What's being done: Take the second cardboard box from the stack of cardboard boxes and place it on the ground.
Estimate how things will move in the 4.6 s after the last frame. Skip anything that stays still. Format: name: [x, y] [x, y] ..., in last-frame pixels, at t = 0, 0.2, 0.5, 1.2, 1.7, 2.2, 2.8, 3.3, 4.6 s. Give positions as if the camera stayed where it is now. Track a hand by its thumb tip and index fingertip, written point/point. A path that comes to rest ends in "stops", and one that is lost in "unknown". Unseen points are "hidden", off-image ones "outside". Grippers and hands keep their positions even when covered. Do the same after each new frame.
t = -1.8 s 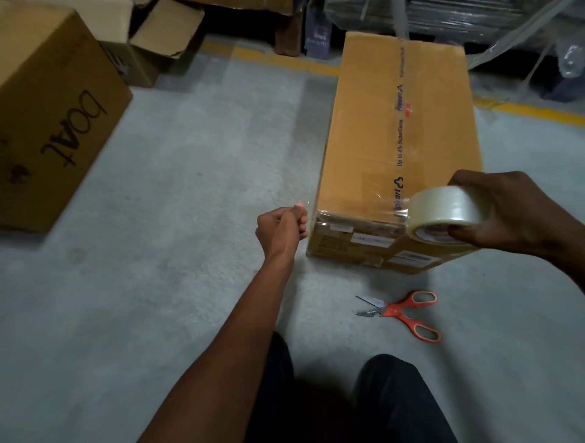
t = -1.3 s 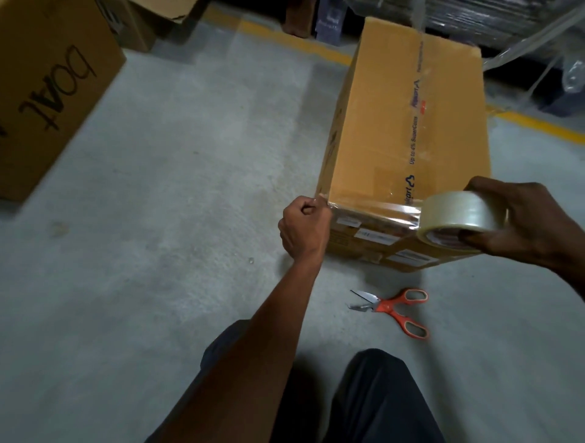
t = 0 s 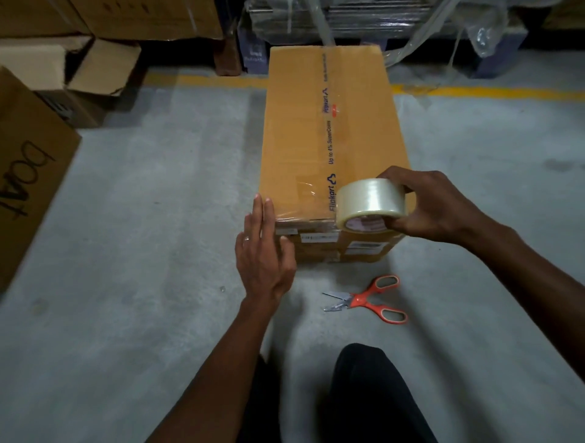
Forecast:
roll of clear packing tape: [370, 206] [404, 202] [426, 210] [447, 205] [462, 211] [466, 212] [454, 219] [446, 223] [450, 222]
left hand: [286, 235]/[267, 199] [293, 249]/[265, 203] [298, 256]/[267, 203] [303, 258]/[268, 201] [298, 262]/[264, 205] [350, 257]/[332, 193] [349, 260]/[325, 193] [415, 260]/[408, 207] [271, 238]/[279, 203]
right hand: [385, 223]/[376, 190] [412, 218]/[399, 183] [432, 228]/[421, 190] [467, 219]/[460, 190] [485, 227]/[466, 185] [484, 227]/[471, 182] [449, 235]/[458, 195] [442, 240]/[450, 195] [314, 234]/[318, 220]

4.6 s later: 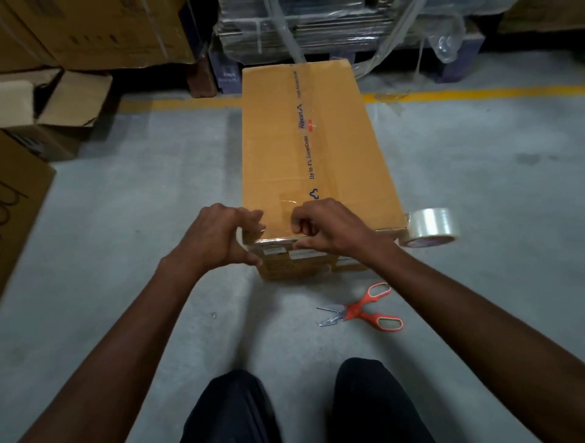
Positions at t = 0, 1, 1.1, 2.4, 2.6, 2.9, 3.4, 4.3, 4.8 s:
roll of clear packing tape: [430, 227] [374, 261] [371, 260] [395, 264] [402, 262] [404, 261] [408, 258] [410, 245] [410, 221]
orange-handled scissors: [357, 311] [357, 311] [357, 311] [357, 309] [354, 312] [390, 330] [382, 314] [372, 305] [383, 302]
left hand: [256, 260]/[261, 223] [190, 234]/[189, 232] [253, 210]/[252, 194] [380, 262]/[372, 259] [383, 260]/[384, 260] [382, 259]/[386, 257] [389, 258]/[383, 254] [394, 244]/[392, 242] [383, 226]/[396, 214]
right hand: [299, 251]/[301, 237] [364, 250]/[378, 243] [371, 258]/[379, 246] [387, 325]/[377, 298] [384, 350]/[379, 313] [391, 359]/[410, 348] [378, 322]/[373, 359] [357, 320]/[388, 341] [383, 307]/[392, 305]

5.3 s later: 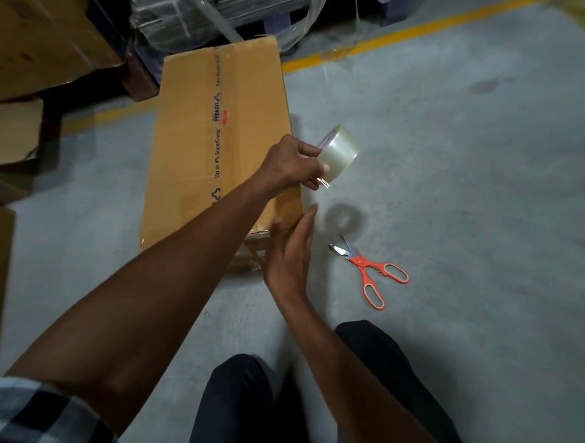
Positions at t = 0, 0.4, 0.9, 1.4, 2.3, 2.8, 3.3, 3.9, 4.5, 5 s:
brown cardboard box with Flipkart tape: [219, 151] [219, 151] [219, 151] [219, 151] [203, 184] [202, 177] [214, 176] [216, 168] [221, 175] [234, 174]
roll of clear packing tape: [336, 153] [346, 161] [384, 195] [383, 240] [366, 236] [366, 236] [366, 236] [366, 236] [372, 240] [375, 242]
left hand: [326, 173]/[326, 160] [319, 180]/[330, 157] [380, 236]/[371, 190] [253, 166]/[252, 155] [206, 224]/[191, 230] [205, 237]/[191, 205] [135, 211]/[86, 197] [127, 216]/[114, 215] [182, 241]/[156, 249] [207, 244]/[182, 262]
right hand: [278, 215]/[315, 204] [382, 207]/[358, 207] [384, 211]/[382, 213] [394, 247]/[392, 259] [279, 184]/[302, 156] [264, 251]/[242, 197] [265, 206]/[302, 183] [250, 164]/[280, 146] [285, 178]/[295, 155] [379, 259]/[387, 246]

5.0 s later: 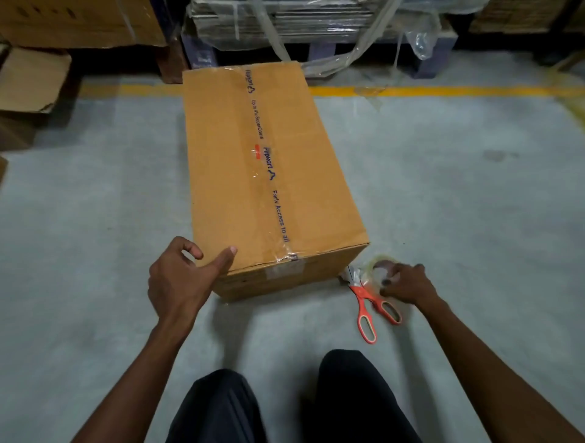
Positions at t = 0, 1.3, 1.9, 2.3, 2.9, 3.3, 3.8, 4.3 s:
roll of clear packing tape: [382, 277] [312, 244] [266, 268] [234, 255] [335, 248] [353, 238] [353, 242] [360, 240]
left hand: [230, 246]/[200, 258] [293, 229]/[286, 206] [247, 227]/[246, 220] [201, 241]/[205, 244] [152, 288]/[154, 294] [180, 272]/[183, 279] [189, 266]/[198, 273] [277, 283]/[257, 230]
right hand: [380, 293]/[390, 283] [322, 258]/[316, 234] [278, 267]/[270, 253] [259, 279]/[254, 237] [349, 253]/[345, 232] [369, 251]/[365, 230] [368, 254]/[365, 235] [363, 252]/[362, 229]

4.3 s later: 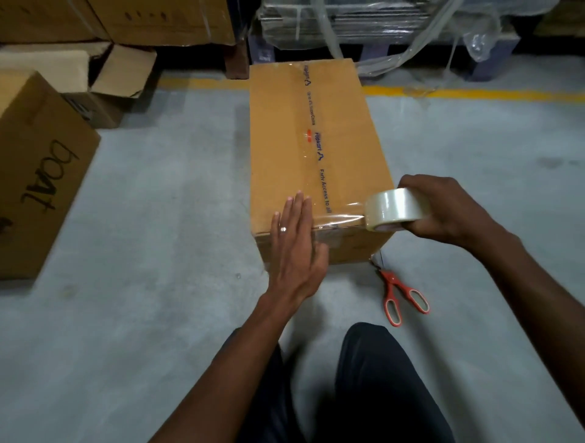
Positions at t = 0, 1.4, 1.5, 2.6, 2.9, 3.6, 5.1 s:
roll of clear packing tape: [397, 209] [435, 217] [429, 225] [414, 236] [414, 236] [419, 228] [457, 219]
left hand: [319, 241]/[305, 195] [322, 273]/[304, 212] [322, 273]/[305, 213] [258, 237]/[248, 221] [252, 242]/[240, 226] [417, 200]/[415, 202] [452, 213]/[434, 223]
right hand: [398, 225]/[399, 202] [443, 228]/[447, 202] [430, 236]/[440, 211] [378, 237]/[375, 227] [388, 235]/[386, 223] [443, 218]/[454, 231] [392, 318]/[417, 302]

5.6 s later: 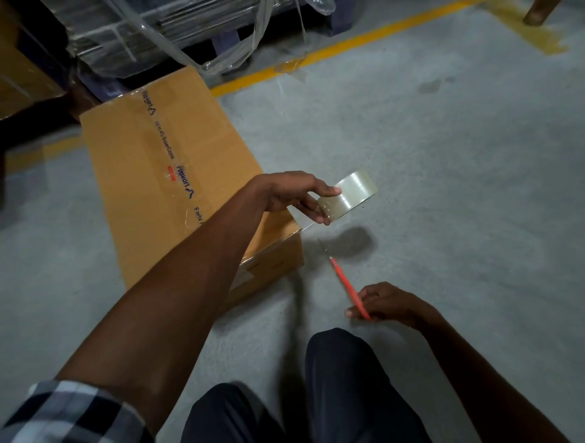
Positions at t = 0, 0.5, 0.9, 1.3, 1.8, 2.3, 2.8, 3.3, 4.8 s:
roll of clear packing tape: [348, 195] [350, 196] [351, 199] [351, 200] [353, 185] [335, 159] [288, 135] [310, 146] [357, 262]
orange-handled scissors: [346, 282] [342, 286] [338, 272] [333, 256] [334, 261] [341, 256] stops
left hand: [340, 192]/[337, 206] [342, 190]/[338, 206] [343, 194]/[336, 210] [344, 194]/[337, 210] [345, 186]/[340, 195] [328, 162]/[325, 173] [287, 148]/[288, 155] [308, 170]/[302, 162] [318, 294]/[325, 283]
right hand: [349, 317]/[359, 313] [344, 304]/[347, 310] unknown

